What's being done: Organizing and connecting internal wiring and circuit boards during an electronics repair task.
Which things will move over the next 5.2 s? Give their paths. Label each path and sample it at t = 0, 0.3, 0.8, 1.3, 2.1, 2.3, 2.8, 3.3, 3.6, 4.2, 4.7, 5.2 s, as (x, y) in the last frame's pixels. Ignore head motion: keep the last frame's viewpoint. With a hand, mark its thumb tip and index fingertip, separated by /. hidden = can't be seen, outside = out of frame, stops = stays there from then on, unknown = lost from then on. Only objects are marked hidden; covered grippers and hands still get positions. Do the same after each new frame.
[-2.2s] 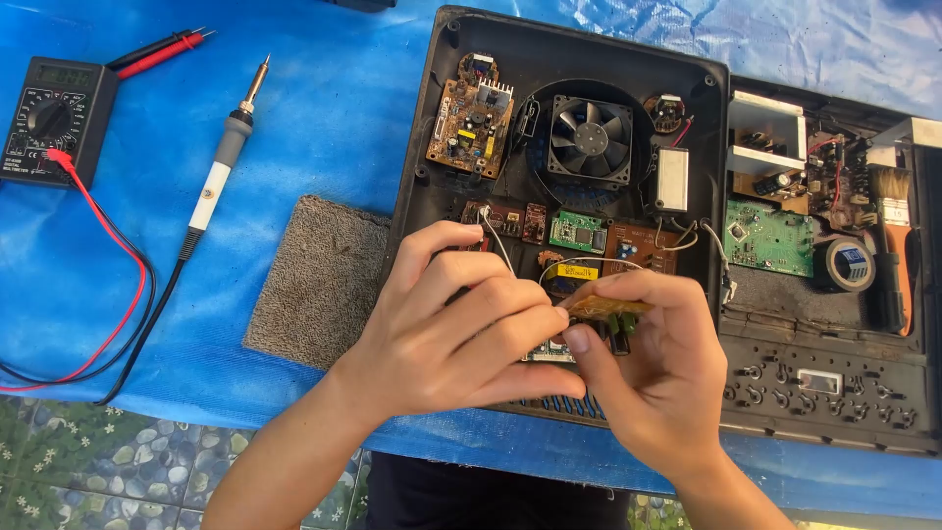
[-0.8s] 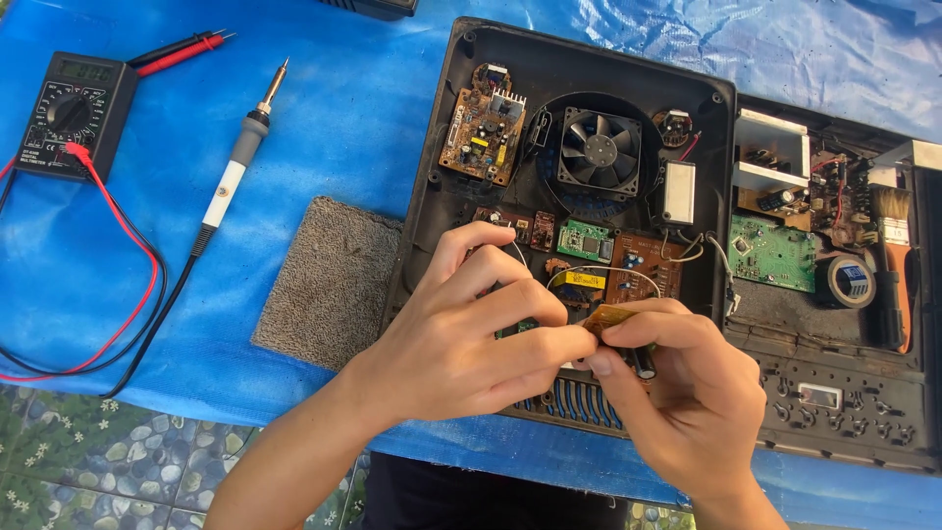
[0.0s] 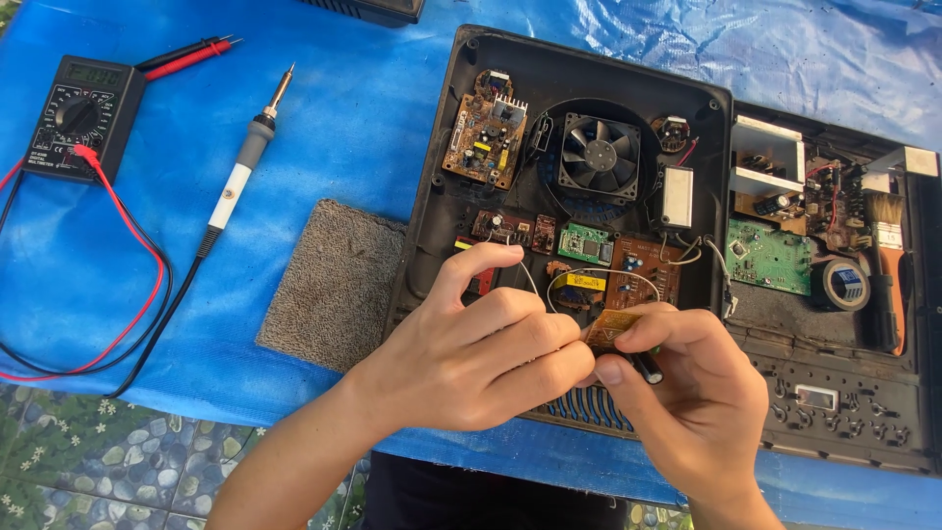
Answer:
small tan circuit board: (611, 330) (611, 328) (605, 331) (612, 333) (612, 332) (610, 333) (615, 334) (616, 307) (611, 318) (576, 324) (561, 318) (570, 335)
thin white wire: (527, 272) (524, 271) (514, 273) (532, 278) (537, 278) (542, 274) (539, 268) (558, 213) (563, 218) (568, 235) (563, 230) (565, 222)
left hand: (576, 345)/(581, 351) (577, 342)/(583, 353) (573, 340)/(583, 354) (584, 349)/(589, 363) (582, 342)/(579, 349) (578, 335)/(577, 346) (577, 332)/(578, 349) (594, 382)/(560, 289) (572, 317)/(570, 306) (551, 316)/(575, 294) (538, 310)/(553, 287) (543, 317)/(566, 313)
right hand: (609, 363)/(630, 348) (615, 355)/(626, 341) (614, 337)/(605, 331) (611, 340)/(601, 331) (603, 336)/(588, 327) (606, 340)/(592, 331) (611, 337)/(594, 328) (617, 343)/(642, 259) (627, 349)/(623, 286) (629, 316)/(645, 277) (600, 287)/(580, 283) (591, 279)/(571, 281)

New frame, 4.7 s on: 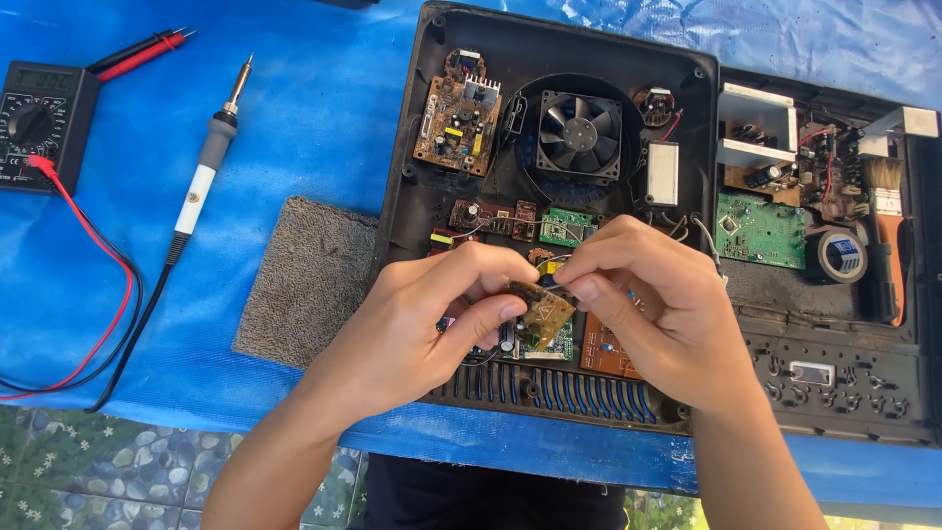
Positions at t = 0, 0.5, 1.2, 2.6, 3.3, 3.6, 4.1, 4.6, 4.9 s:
small tan circuit board: (540, 315) (550, 333) (553, 343) (561, 362) (555, 352) (556, 354) (550, 360) (557, 362) (550, 358)
thin white wire: (539, 222) (540, 213) (536, 200) (535, 213) (537, 206) (543, 211) (540, 228) stops
left hand: (515, 308)/(531, 283) (521, 316)/(545, 310) (532, 325)/(534, 304) (541, 355)/(537, 323) (539, 348)/(534, 320) (539, 348)/(535, 323) (541, 360)/(531, 337) (539, 360)/(528, 333) (535, 350)/(523, 334)
right hand: (580, 280)/(559, 277) (570, 273)/(550, 276) (578, 310)/(555, 298) (578, 345)/(556, 326) (569, 348)/(564, 325) (562, 338)/(566, 331) (571, 332)/(595, 348) (573, 348)/(567, 351) (575, 338)/(581, 345)

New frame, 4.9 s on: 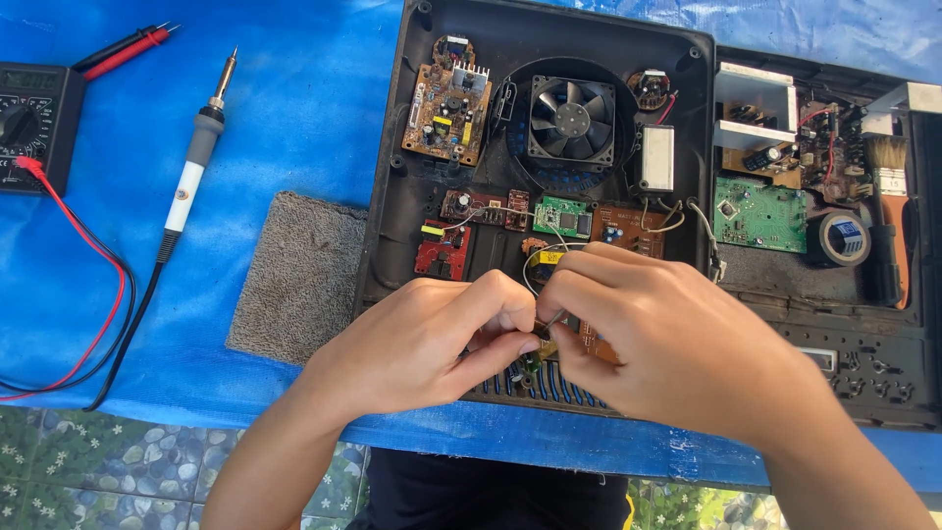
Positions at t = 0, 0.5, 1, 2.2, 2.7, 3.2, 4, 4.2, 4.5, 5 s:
small tan circuit board: (542, 350) (538, 353) (543, 355) (532, 290) (501, 278) (497, 264) (485, 272) stops
thin white wire: (530, 215) (528, 220) (534, 223) (521, 186) (520, 176) (520, 178) (507, 197) (511, 197) (514, 194) (511, 187)
left hand: (526, 343)/(513, 327) (527, 350)/(517, 333) (525, 355)/(540, 323) (432, 212)/(447, 171) (438, 232)/(478, 185) (448, 215)/(458, 169) (447, 233)/(462, 190) (443, 230)/(453, 201) (432, 234)/(440, 222) (402, 240)/(459, 194)
right hand: (567, 329)/(573, 336) (561, 322)/(596, 346) (566, 343)/(556, 336) (560, 322)/(530, 251) (517, 312)/(502, 249) (503, 299)/(510, 237) (534, 224)/(529, 228) (567, 190)/(566, 210) (537, 203)/(562, 222) (542, 222)/(555, 232)

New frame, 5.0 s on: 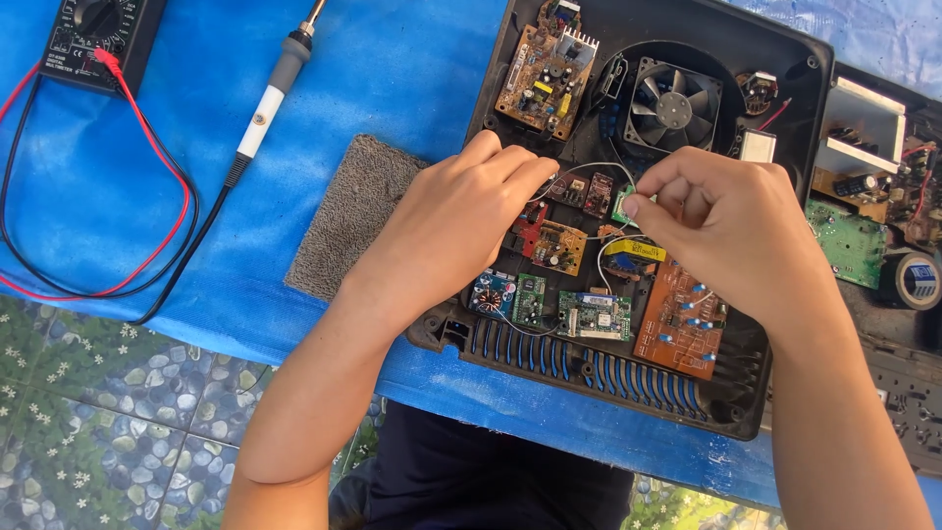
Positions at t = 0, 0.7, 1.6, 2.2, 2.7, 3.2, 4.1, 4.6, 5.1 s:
thin white wire: (606, 163) (600, 144) (597, 154) (597, 157) (596, 153) (577, 154) (527, 196) (599, 152) (599, 152)
left hand: (476, 201)/(548, 162) (490, 202)/(562, 126) (514, 202)/(562, 169) (496, 191)/(551, 152) (520, 201)/(510, 201) (492, 198)/(497, 204) (498, 190)/(489, 200) (527, 230)/(509, 205) (522, 234)/(503, 206)
right hand: (632, 205)/(643, 218) (632, 176)/(629, 201) (631, 173)/(635, 189) (644, 174)/(676, 232) (605, 225)/(591, 209) (558, 210)/(552, 214) (538, 206)/(529, 194) (546, 266)/(564, 223) (554, 269)/(571, 220)

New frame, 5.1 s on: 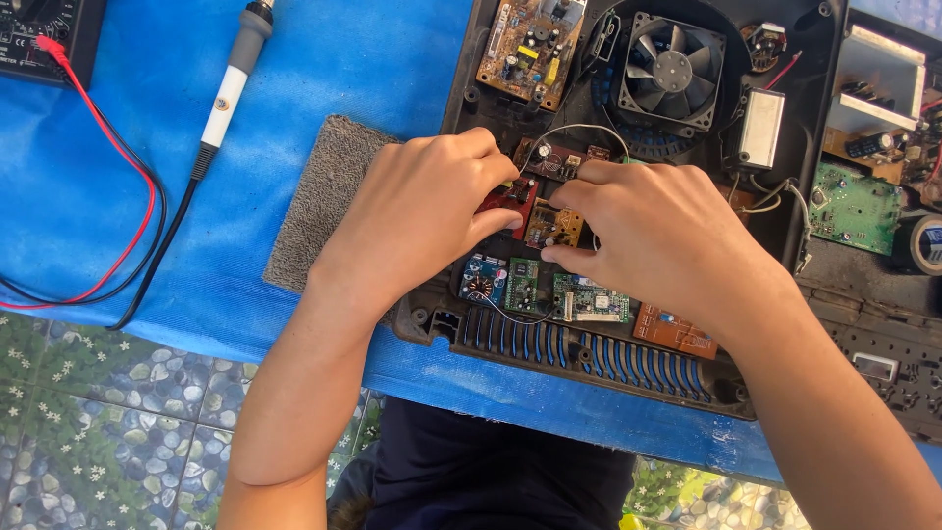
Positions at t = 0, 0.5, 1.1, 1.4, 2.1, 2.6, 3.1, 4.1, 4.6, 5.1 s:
left hand: (512, 218)/(491, 189) (512, 229)/(498, 183) (512, 229)/(497, 186) (513, 231)/(493, 190) (513, 229)/(493, 191) (514, 231)/(499, 185) (514, 230)/(500, 182) (515, 177)/(504, 165) (510, 143)/(505, 148) (512, 151)/(504, 157)
right hand: (548, 254)/(564, 200) (546, 253)/(562, 199) (543, 248)/(562, 196) (545, 251)/(562, 196) (543, 252)/(561, 199) (543, 251)/(562, 199) (546, 255)/(563, 198) (624, 202)/(607, 201) unknown

